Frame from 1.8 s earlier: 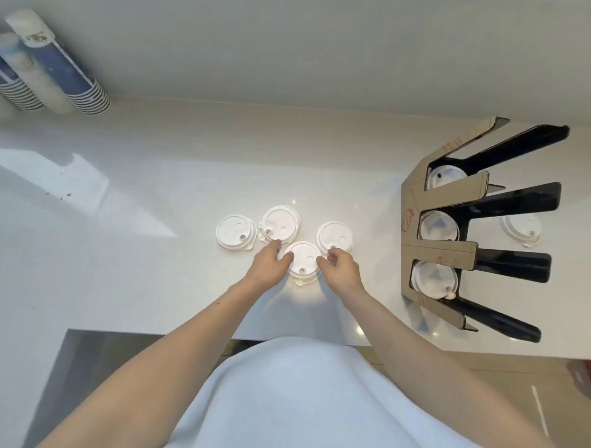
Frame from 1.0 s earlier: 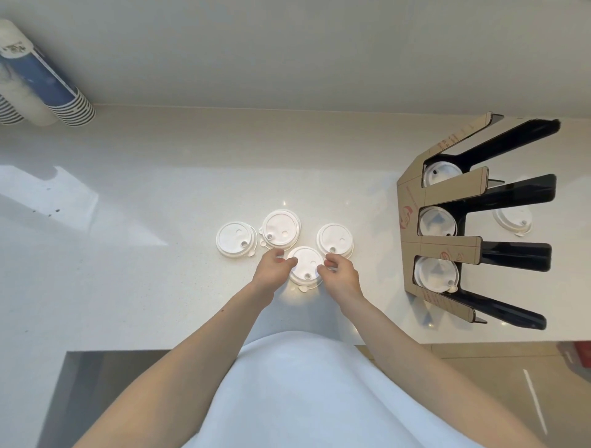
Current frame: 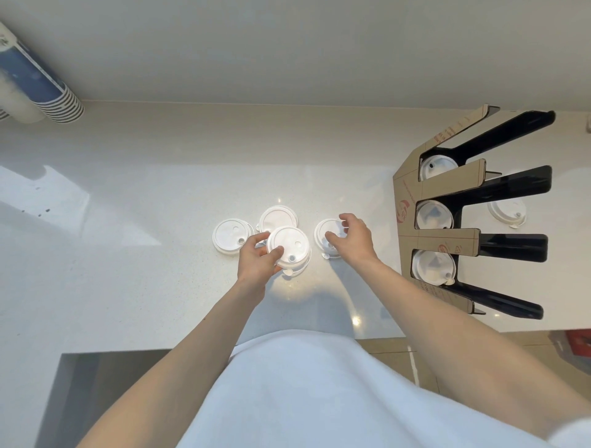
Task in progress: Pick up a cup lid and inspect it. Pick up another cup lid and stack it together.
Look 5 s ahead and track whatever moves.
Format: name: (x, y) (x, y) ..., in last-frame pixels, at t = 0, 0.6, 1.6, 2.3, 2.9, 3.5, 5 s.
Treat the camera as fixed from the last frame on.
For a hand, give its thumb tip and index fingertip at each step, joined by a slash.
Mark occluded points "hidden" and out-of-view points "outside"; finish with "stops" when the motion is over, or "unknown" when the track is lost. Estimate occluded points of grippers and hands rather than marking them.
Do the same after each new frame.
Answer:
white plastic cup lid: (288, 247) (284, 245) (272, 232) (270, 245) hidden hidden hidden
white plastic cup lid: (331, 236) (330, 236) (299, 225) (285, 226) (285, 229) (282, 233) (225, 249)
left hand: (281, 252)/(271, 237) (278, 249)/(266, 235) (272, 233)/(263, 216) (260, 223)/(269, 213) (267, 231)/(265, 213) (258, 232)/(259, 217) (211, 259)/(206, 248)
right hand: (329, 234)/(341, 217) (322, 250)/(333, 226) (297, 242)/(305, 216) (282, 248)/(289, 217) (303, 228)/(304, 209) (296, 237)/(301, 215) (269, 233)/(284, 215)

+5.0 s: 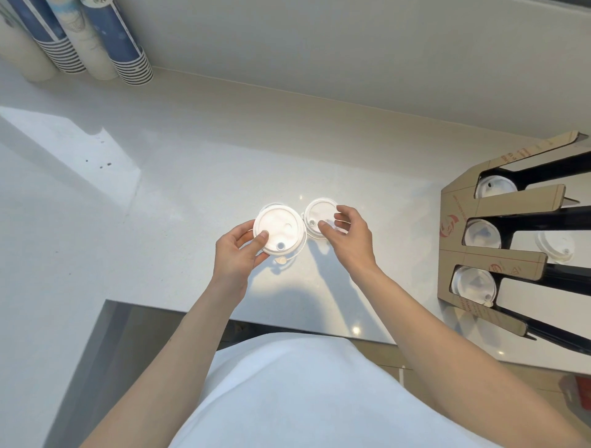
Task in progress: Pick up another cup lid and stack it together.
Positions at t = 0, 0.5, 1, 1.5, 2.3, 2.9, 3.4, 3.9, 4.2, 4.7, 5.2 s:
white plastic cup lid: (279, 229) (270, 225) (262, 220) (264, 218) (284, 200) (302, 197) (308, 202) hidden hidden hidden hidden
white plastic cup lid: (321, 217) (320, 216) (319, 215) (324, 212) (323, 199) (330, 184) (336, 181) (335, 184) (334, 186) (333, 190) (334, 191)
left hand: (265, 236)/(259, 225) (256, 230)/(251, 220) (249, 225)/(242, 216) (252, 223)/(245, 212) (273, 192)/(270, 181) (297, 178)/(302, 166) (305, 181)/(310, 164) (313, 183)/(312, 166) (313, 186)/(312, 165) (304, 186)/(309, 166) (301, 186)/(307, 169)
right hand: (322, 221)/(337, 208) (311, 230)/(335, 199) (315, 234)/(329, 205) (320, 227)/(338, 197) (327, 226)/(328, 176) (340, 213)/(331, 180) (349, 181)/(354, 162) (349, 182)/(352, 165) (349, 182)/(351, 164) (346, 187)/(352, 168) (340, 197)/(354, 172)

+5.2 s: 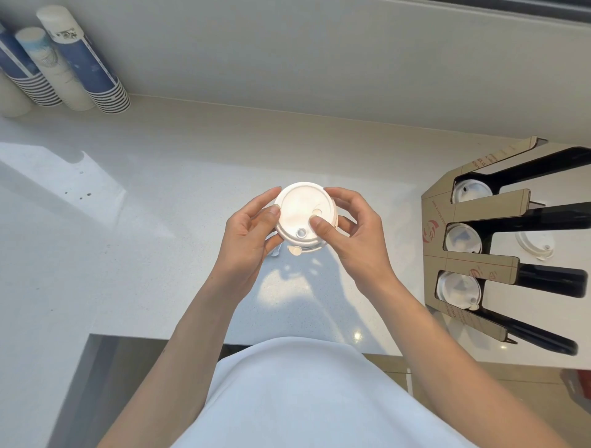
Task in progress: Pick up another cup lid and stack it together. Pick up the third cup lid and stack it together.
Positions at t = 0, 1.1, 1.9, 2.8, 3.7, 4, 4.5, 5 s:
white plastic cup lid: (306, 212) (275, 215) (263, 222) (275, 213) (286, 216) (284, 225) (291, 234) hidden
white plastic cup lid: hidden (313, 229) (309, 229) (323, 198) (320, 204) (318, 215) (317, 213) (313, 213)
left hand: (274, 209)/(279, 191) (258, 219)/(256, 210) (246, 226)/(241, 218) (256, 206)/(257, 201) (278, 198)/(284, 183) (282, 201)/(290, 189) (292, 202)/(299, 190) (291, 210)/(294, 186)
right hand: (311, 218)/(323, 192) (310, 226)/(326, 208) (304, 242)/(316, 224) (329, 222)/(335, 192) (335, 199)/(336, 181) (333, 200)/(322, 182) stops

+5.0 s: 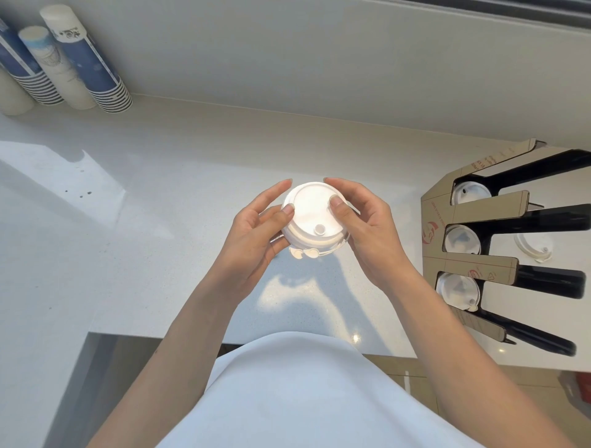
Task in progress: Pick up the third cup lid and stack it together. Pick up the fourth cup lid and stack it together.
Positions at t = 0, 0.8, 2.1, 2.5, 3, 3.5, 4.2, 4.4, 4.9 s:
white plastic cup lid: (314, 212) (312, 215) (317, 215) (317, 217) (303, 209) (303, 208) (273, 223) (252, 232) (219, 235)
left hand: (292, 209)/(295, 185) (281, 197)/(300, 181) (306, 233)/(311, 175) (310, 236)/(309, 181) (300, 232)/(288, 182) (286, 217)/(285, 191) (260, 236)/(248, 216) (239, 243)/(229, 230) (201, 246)/(196, 239)
right hand: (332, 200)/(325, 184) (318, 219)/(321, 185) (319, 230)/(322, 181) (320, 229)/(323, 184) (320, 214)/(330, 198) (322, 215)/(327, 199) (296, 223)/(299, 207) (290, 229)/(292, 217) (253, 254)/(271, 222)

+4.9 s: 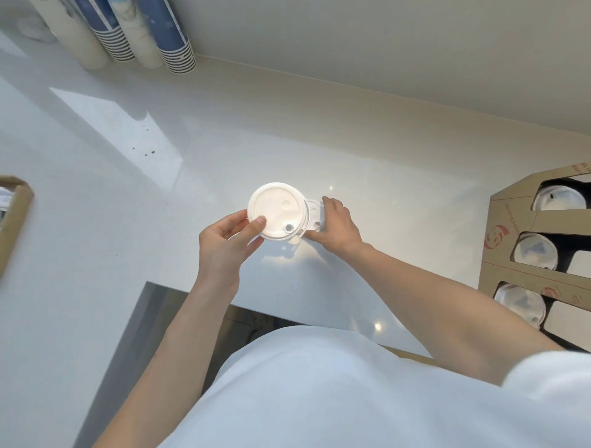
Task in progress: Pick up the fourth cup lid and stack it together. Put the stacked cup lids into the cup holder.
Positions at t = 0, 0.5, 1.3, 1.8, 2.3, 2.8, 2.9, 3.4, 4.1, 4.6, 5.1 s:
white plastic cup lid: (277, 211) (272, 209) (323, 180) (367, 143) (416, 110) hidden hidden hidden hidden hidden hidden
white plastic cup lid: (311, 215) (311, 214) (375, 171) (414, 141) (468, 108) (494, 91) (509, 88) outside outside outside outside
left hand: (260, 220)/(254, 211) (255, 219)/(248, 212) (313, 187)/(300, 182) (370, 148)/(357, 141) (446, 105)/(429, 80) (469, 91)/(481, 57) (478, 85)/(500, 55) (570, 117)/outside outside outside outside
right hand: (303, 232)/(323, 202) (300, 229)/(318, 209) (360, 190)/(392, 152) (396, 170)/(437, 115) (445, 136)/(499, 74) (544, 99)/(551, 69) (560, 96)/(571, 63) outside outside outside outside

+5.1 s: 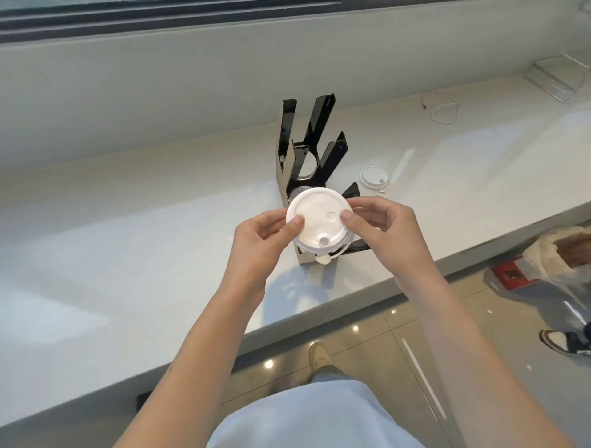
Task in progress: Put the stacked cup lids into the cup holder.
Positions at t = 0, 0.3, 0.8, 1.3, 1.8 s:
white plastic cup lid: (319, 219) (340, 226) (325, 232) (317, 239) (317, 239)
left hand: (299, 219)/(298, 213) (327, 228)/(319, 223) (313, 235)/(307, 235) (306, 241)/(298, 239) (307, 239)/(296, 236)
right hand: (343, 213)/(344, 205) (360, 217)/(361, 209) (338, 225)/(341, 220) (328, 237)/(332, 232) (329, 235)/(331, 231)

